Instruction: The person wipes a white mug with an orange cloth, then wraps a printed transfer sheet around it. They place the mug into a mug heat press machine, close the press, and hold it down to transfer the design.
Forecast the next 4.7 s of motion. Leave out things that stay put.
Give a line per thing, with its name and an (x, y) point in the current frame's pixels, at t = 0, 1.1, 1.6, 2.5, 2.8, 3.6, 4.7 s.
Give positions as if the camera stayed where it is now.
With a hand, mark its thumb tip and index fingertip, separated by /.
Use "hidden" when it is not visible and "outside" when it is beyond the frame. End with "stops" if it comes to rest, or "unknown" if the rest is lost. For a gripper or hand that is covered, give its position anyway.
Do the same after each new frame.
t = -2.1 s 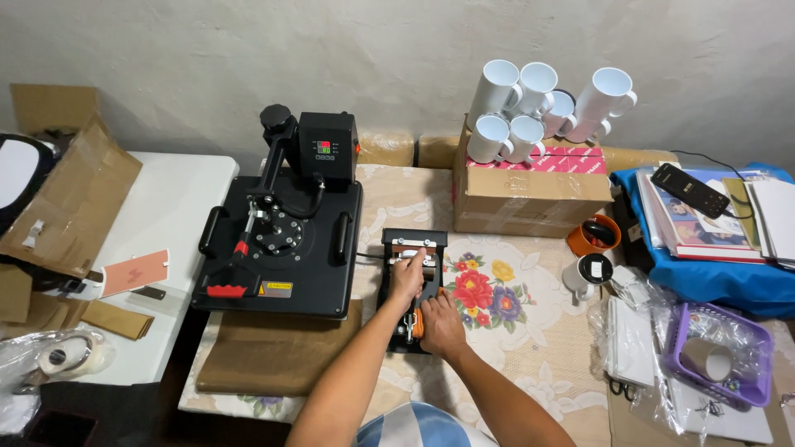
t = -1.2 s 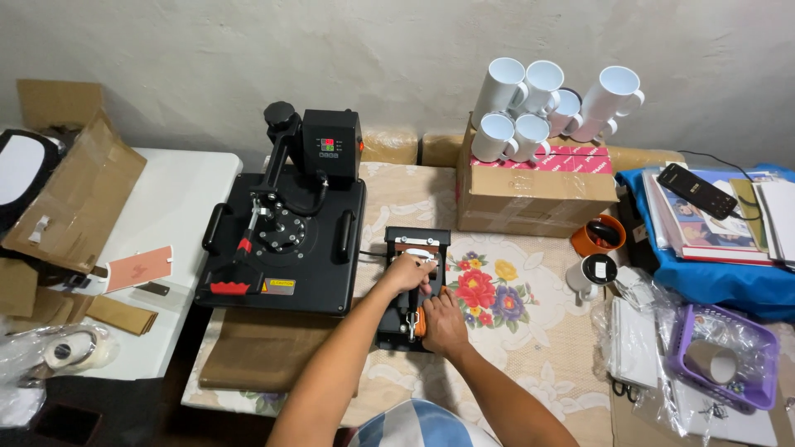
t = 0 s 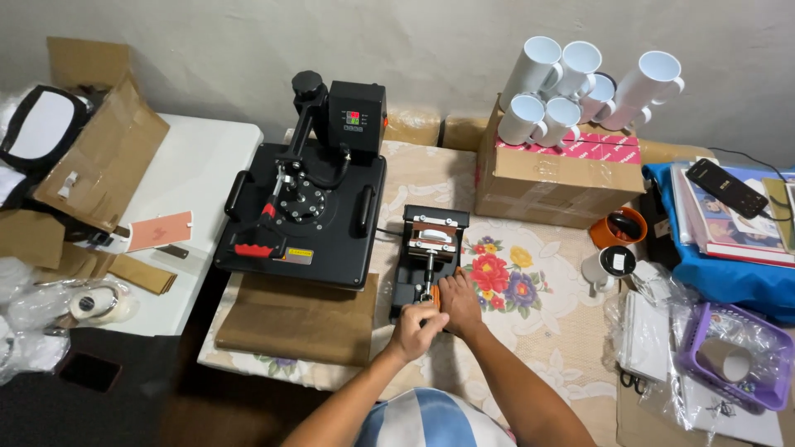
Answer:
orange cloth: (436, 296) (495, 251) (446, 236) (444, 237) (463, 242) (536, 317) (568, 356)
white mug: (434, 236) (434, 236) (431, 238) (426, 240) (433, 238) (525, 298) (555, 344)
curled brown wrap sheet: hidden hidden hidden hidden (424, 237) (520, 286) (535, 300)
black mug press lever: (421, 322) (420, 344) (421, 361) stops
left hand: (449, 315)/(435, 336) (428, 389)/(431, 376) (426, 404)/(423, 408) (415, 397)/(414, 400) (413, 401)/(414, 404) (464, 400)/(460, 406) (499, 402)/(500, 406)
right hand: (437, 304)/(440, 290) (505, 259)/(496, 236) (418, 250)/(427, 227) (430, 247)/(435, 227) (456, 243)/(463, 241) (538, 323)/(545, 313) (576, 364)/(579, 350)

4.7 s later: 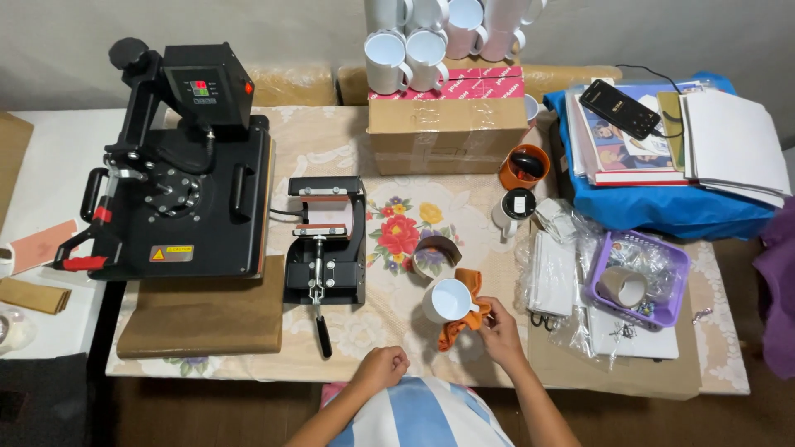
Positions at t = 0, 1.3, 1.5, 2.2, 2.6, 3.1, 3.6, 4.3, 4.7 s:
orange cloth: (462, 310) (256, 332) (228, 349) (62, 436) outside outside outside outside outside
white mug: (448, 300) (218, 333) (184, 359) outside outside outside outside outside outside
left hand: (405, 364)/(407, 367) (242, 380)/(235, 390) (248, 397)/(251, 400) outside outside outside outside outside outside
right hand: (469, 317)/(472, 302) (260, 344)/(264, 323) (236, 355)/(233, 334) (75, 433)/(51, 422) outside outside outside outside outside

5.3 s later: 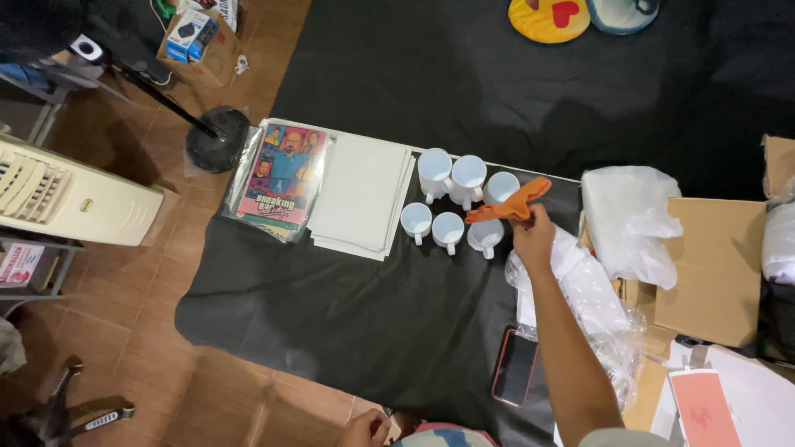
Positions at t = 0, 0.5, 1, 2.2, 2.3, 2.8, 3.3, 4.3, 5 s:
orange cloth: (509, 205) (514, 279) outside outside outside outside outside outside outside
left hand: (387, 421)/(387, 429) (410, 402)/(407, 408) outside outside outside outside outside outside outside
right hand: (509, 214)/(521, 215) (515, 294)/(526, 285) outside outside outside outside outside outside outside

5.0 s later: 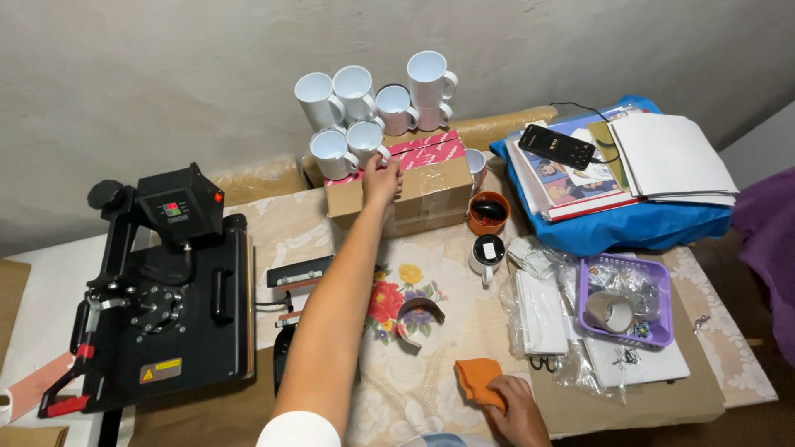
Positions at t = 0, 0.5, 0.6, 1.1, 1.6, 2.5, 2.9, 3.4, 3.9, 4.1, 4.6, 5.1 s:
orange cloth: (481, 381) (482, 380) (477, 400) stops
white mug: (366, 143) (409, 174) (434, 210) (449, 345) (445, 353) (426, 320) (427, 317) (427, 315) (422, 348) (416, 364) (443, 432) (438, 430)
curled brown wrap sheet: (419, 318) (419, 318) (419, 318) (419, 318) (419, 318) (422, 316) (424, 318) (423, 324) (414, 352) (408, 370) (420, 434) (416, 436)
left hand: (396, 162)/(386, 152) (426, 203)/(432, 208) (441, 246)/(447, 249) (454, 388)/(470, 374) (461, 403)/(461, 377) (402, 351)/(390, 329) (405, 343)/(402, 306) (422, 341)/(410, 310) (416, 359)/(417, 329) (412, 375)/(417, 360) (422, 446)/(453, 408) (425, 434)/(449, 400)
right hand: (485, 402)/(487, 387) (489, 386)/(492, 373) (486, 375)/(491, 360) (460, 380)/(463, 361) (458, 383)/(461, 374) (441, 340)/(445, 335) (440, 335)/(445, 329) (445, 336)/(445, 327) (446, 361)/(446, 342) (438, 430)/(436, 364) outside/(437, 388) outside/(428, 381)

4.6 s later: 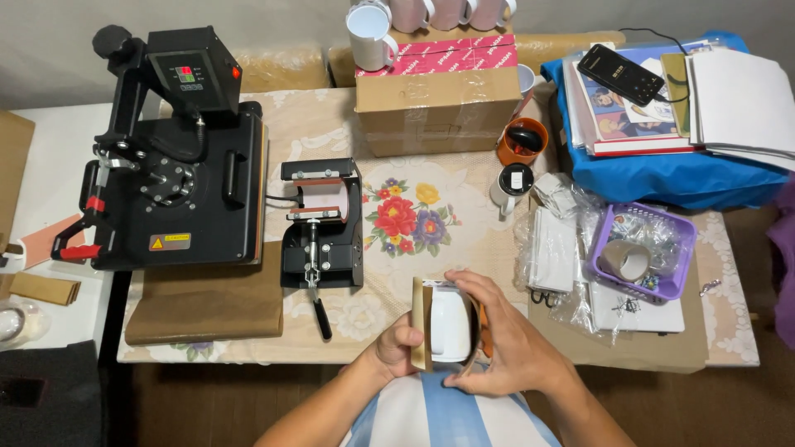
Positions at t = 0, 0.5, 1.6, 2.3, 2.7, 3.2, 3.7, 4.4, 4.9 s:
white mug: (450, 325) (444, 325) (431, 299) (431, 318) (436, 335) (437, 332) (425, 313) (382, 223) (363, 198)
curled brown wrap sheet: (425, 325) (418, 328) (431, 305) (431, 327) (434, 341) (435, 339) (424, 321) (379, 229) (357, 204)
left hand: (424, 338)/(458, 312) (428, 329)/(454, 306) (423, 299)/(432, 272) (441, 338)/(446, 292) (451, 352)/(456, 312) (458, 354)/(454, 301) (449, 333)/(443, 288) (351, 309)/(324, 285) (335, 322)/(315, 313)
right hand: (445, 388)/(455, 281) (436, 365)/(445, 276) (457, 305)/(463, 306) (463, 329)/(470, 321) (461, 338)/(474, 332) (468, 335)/(479, 333) (456, 321)/(466, 314) (392, 231)/(408, 222) (372, 207)/(378, 198)

